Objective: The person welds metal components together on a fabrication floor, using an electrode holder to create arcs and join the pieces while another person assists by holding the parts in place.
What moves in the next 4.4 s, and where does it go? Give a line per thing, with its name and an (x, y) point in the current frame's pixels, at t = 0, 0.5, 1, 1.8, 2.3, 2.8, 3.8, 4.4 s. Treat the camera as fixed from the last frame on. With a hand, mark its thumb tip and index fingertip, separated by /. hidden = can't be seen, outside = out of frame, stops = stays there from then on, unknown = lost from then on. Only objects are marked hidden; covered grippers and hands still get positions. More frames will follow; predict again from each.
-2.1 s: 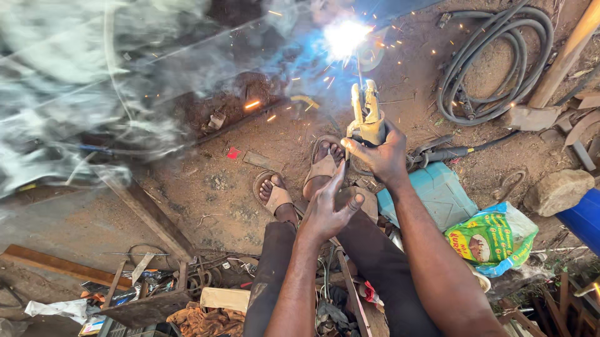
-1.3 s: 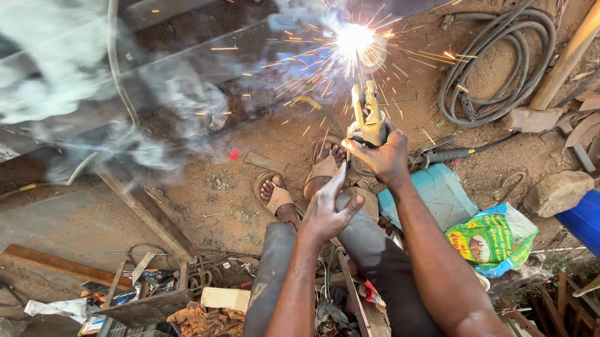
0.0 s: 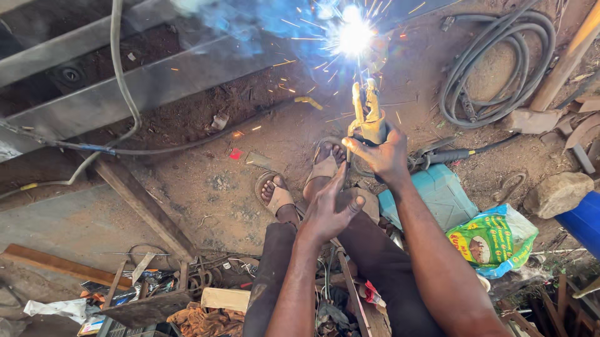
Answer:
yellow and black electrode holder with welding rod: (367, 116) (366, 116) (365, 116) (364, 115) (353, 132) (326, 146) (347, 111) (373, 105)
left hand: (366, 199)/(341, 164) (363, 198)/(340, 163) (363, 198)/(340, 164) (362, 198)/(341, 162) (361, 196)/(338, 162) (356, 200)/(331, 176) (354, 207)/(332, 194) (350, 205)/(334, 189)
right hand: (347, 143)/(358, 127) (343, 141)/(356, 124) (342, 141)/(355, 124) (341, 140)/(354, 123) (336, 148)/(351, 128) (331, 167)/(339, 144) (353, 130)/(360, 108) (360, 121)/(366, 110)

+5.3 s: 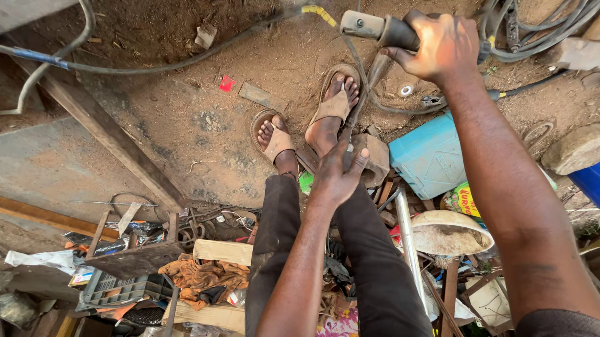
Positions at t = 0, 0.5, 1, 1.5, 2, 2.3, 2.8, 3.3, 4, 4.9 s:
yellow and black electrode holder with welding rod: (386, 31) (387, 23) (386, 23) (372, 43) (376, 89) (455, 73) (464, 90) (435, 75) (434, 72) (433, 70)
left hand: (368, 151)/(347, 130) (369, 153)/(347, 133) (369, 152)/(348, 136) (369, 152)/(346, 132) (366, 141)/(336, 110) (411, 119)/(404, 89) (447, 105)/(455, 79) (429, 97)/(442, 71) (431, 93)/(436, 66) (424, 90)/(427, 63)
right hand: (386, 57)/(410, 34) (384, 46)/(405, 24) (384, 47)/(407, 24) (377, 60)/(396, 36) (372, 120)/(389, 84) (442, 100)/(427, 78) (451, 87)/(442, 74) (419, 68)/(415, 51) (423, 65)/(416, 52) (425, 65)/(420, 51)

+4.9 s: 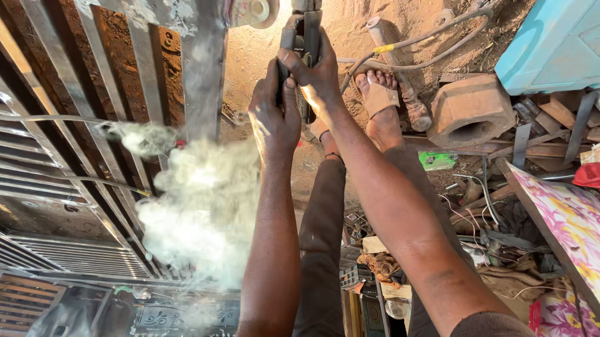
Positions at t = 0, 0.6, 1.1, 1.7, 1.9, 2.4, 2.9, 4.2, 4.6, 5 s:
right hand: (282, 55)/(294, 32) (281, 55)/(294, 33) (283, 55)/(296, 31) (285, 58)/(299, 27) (284, 58)/(298, 27) (281, 59)/(294, 30) (281, 54)/(294, 30) (279, 54)/(291, 28) (289, 53)/(308, 19) (284, 56)/(301, 25)

